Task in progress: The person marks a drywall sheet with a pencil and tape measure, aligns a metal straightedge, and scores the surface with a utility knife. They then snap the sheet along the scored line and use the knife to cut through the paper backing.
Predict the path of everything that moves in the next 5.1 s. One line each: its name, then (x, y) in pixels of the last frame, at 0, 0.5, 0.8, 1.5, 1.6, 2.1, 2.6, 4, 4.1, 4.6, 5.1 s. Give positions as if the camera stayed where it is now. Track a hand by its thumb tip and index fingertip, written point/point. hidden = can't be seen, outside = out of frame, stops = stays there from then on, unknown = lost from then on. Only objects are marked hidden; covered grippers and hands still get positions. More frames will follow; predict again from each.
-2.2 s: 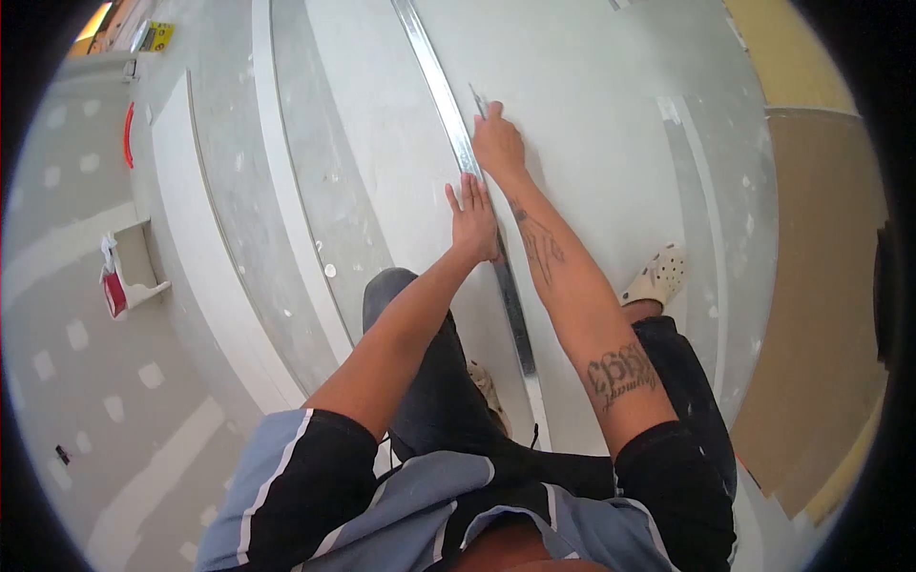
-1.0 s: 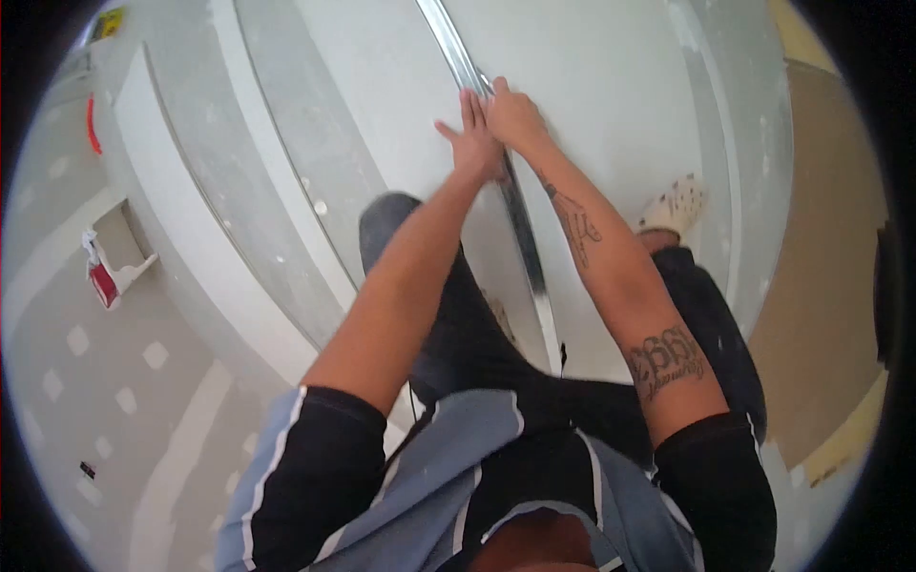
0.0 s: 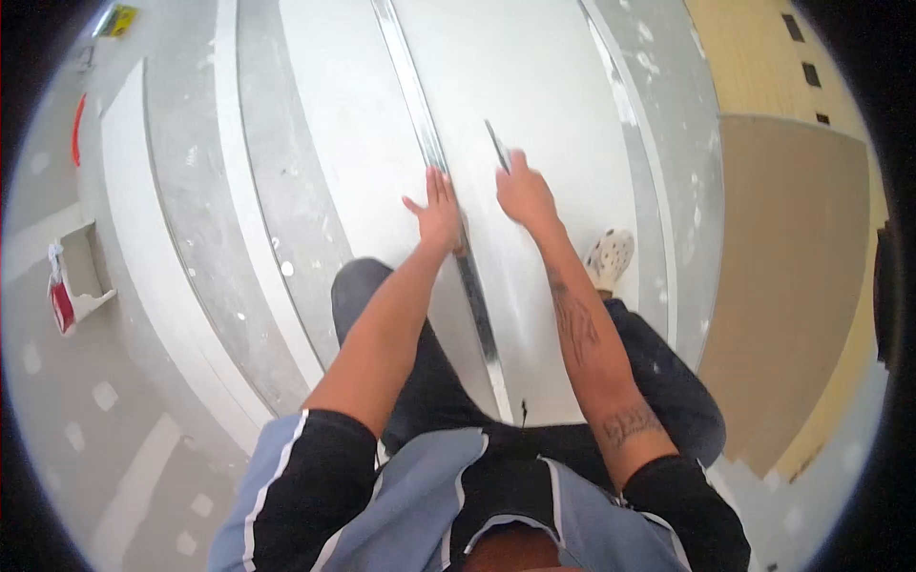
silver utility knife: (499, 150) (415, 45) (412, 48) (490, 285) (503, 335) (569, 160) (432, 57) (438, 66) (438, 66) (453, 51) outside
right hand: (499, 171)/(514, 158) (418, 52)/(425, 51) (414, 57)/(419, 52) (491, 298)/(499, 291) (504, 342)/(510, 339) (550, 174)/(575, 156) (415, 86)/(446, 67) (412, 99)/(450, 84) (411, 100)/(449, 84) (414, 65)/(455, 63) outside

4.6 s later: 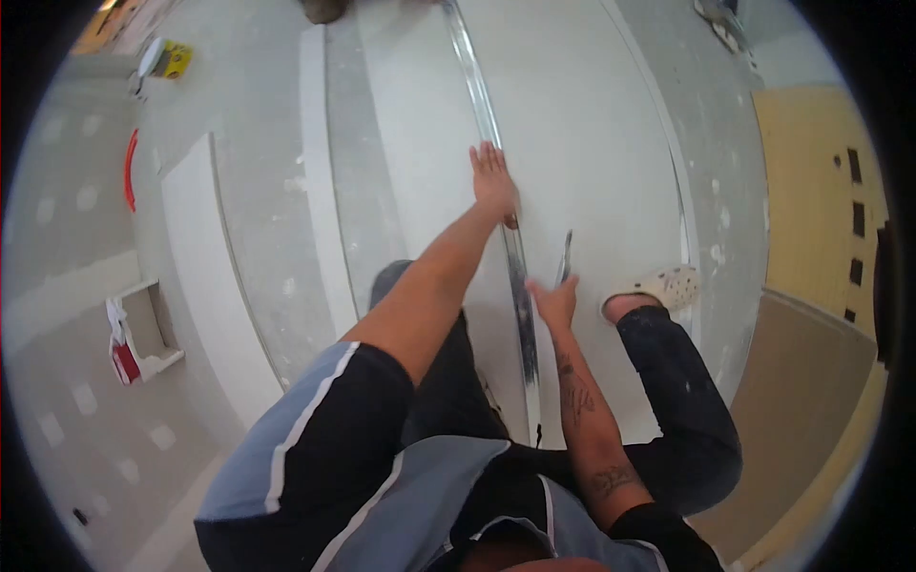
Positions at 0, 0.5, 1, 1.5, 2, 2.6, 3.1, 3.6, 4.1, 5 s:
silver utility knife: (565, 262) (498, 90) (488, 86) (497, 114) (520, 209) (554, 337) (493, 55) (479, 50) (510, 156) (545, 79)
right hand: (530, 275)/(563, 270) (498, 99)/(507, 99) (485, 85)/(493, 95) (498, 113)/(505, 124) (524, 217)/(529, 225) (561, 341)/(562, 346) (495, 67)/(503, 60) (481, 61)/(482, 49) (512, 165)/(515, 152) (536, 92)/(558, 96)

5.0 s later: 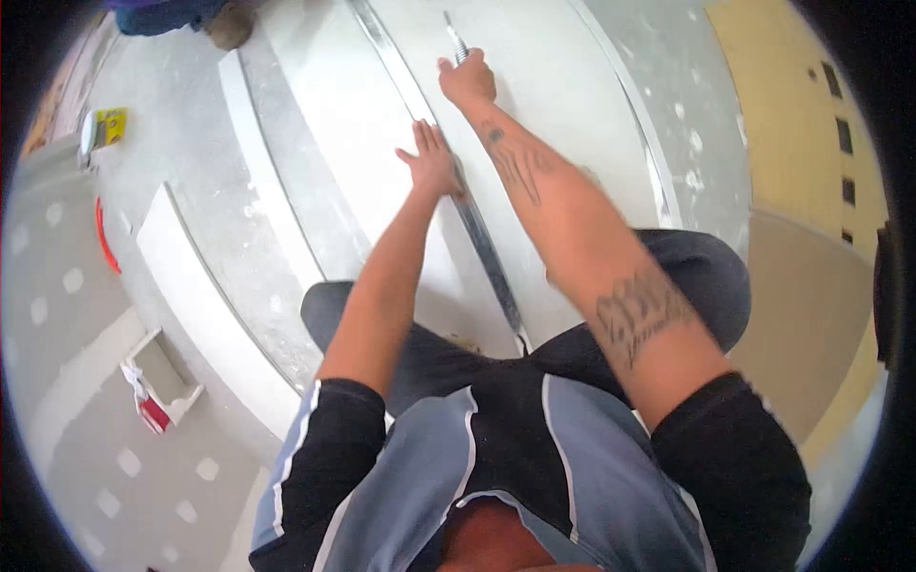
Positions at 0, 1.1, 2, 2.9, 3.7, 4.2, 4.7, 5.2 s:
silver utility knife: (458, 44) (419, 44) outside outside (402, 45) outside outside (379, 7)
left hand: (463, 195)/(431, 124) (365, 57)/(351, 48) (379, 28)/outside (377, 21)/outside (382, 27)/outside (383, 24)/outside (382, 26)/outside (383, 29)/outside
right hand: (450, 61)/(477, 58) (406, 73)/(439, 51) outside outside (406, 47)/(413, 47) outside outside (382, 13)/(391, 11)

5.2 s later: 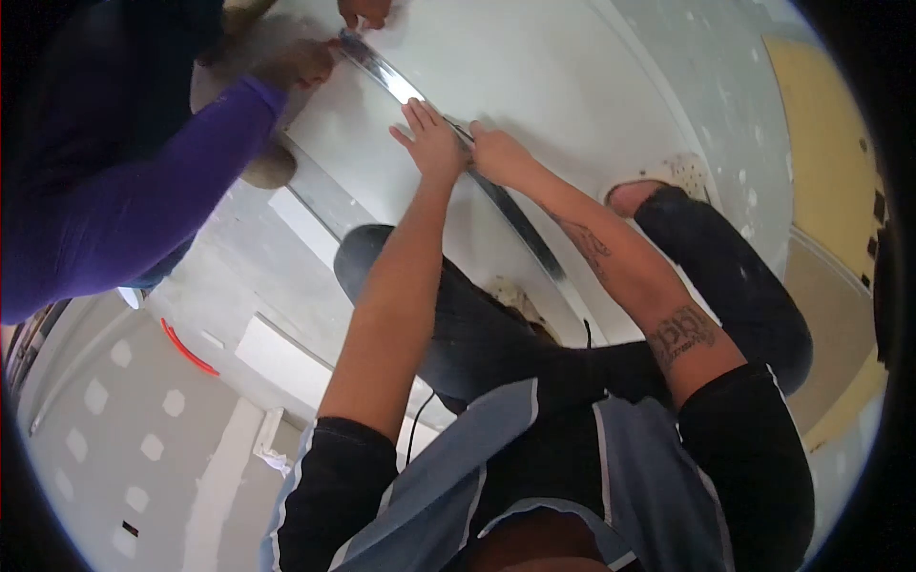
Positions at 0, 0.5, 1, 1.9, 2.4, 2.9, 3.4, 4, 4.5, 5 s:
silver utility knife: (464, 133) (597, 257) (750, 130) (740, 58) (782, 101) (782, 143) hidden hidden hidden hidden
left hand: (462, 140)/(419, 96) (473, 156)/(422, 98) (441, 131)/(411, 111) (531, 485)/(568, 356) (818, 212)/(768, 142) (851, 195)/(777, 94) unknown
right hand: (474, 145)/(479, 135) (609, 267)/(608, 258) (731, 144)/(752, 136) (729, 62)/(730, 78) (768, 96)/(772, 95) (776, 147)/(779, 137) unknown

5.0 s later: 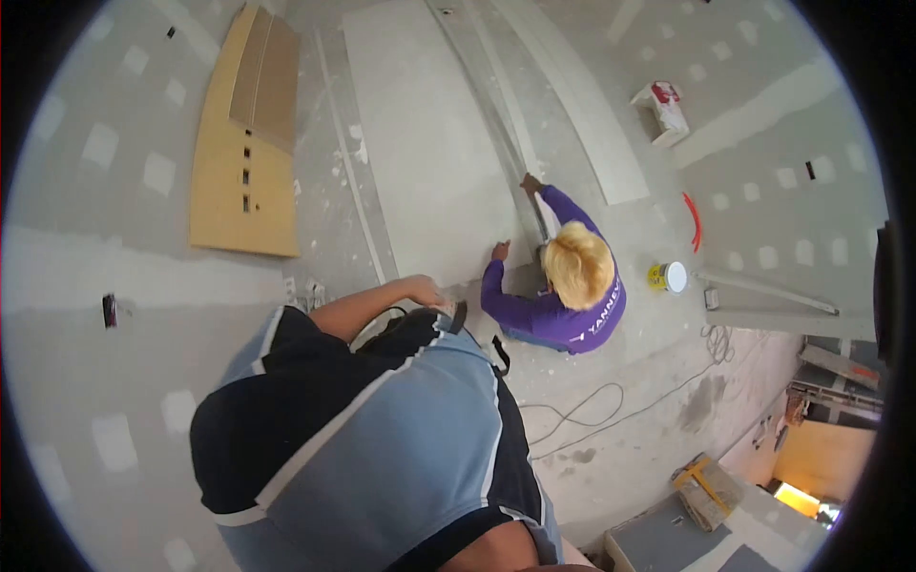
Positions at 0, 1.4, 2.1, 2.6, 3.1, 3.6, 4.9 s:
silver utility knife: hidden (370, 163) (358, 54) outside outside outside (360, 12)
left hand: (447, 301)/(434, 300) (229, 247)/(237, 260) (241, 136)/(241, 144) (252, 33)/(252, 37) outside outside (424, 5)/(430, 6)
right hand: (502, 424)/(497, 431) (358, 169)/(371, 181) (348, 59)/(353, 62) outside outside/(340, 0) outside (365, 11)/(364, 11)

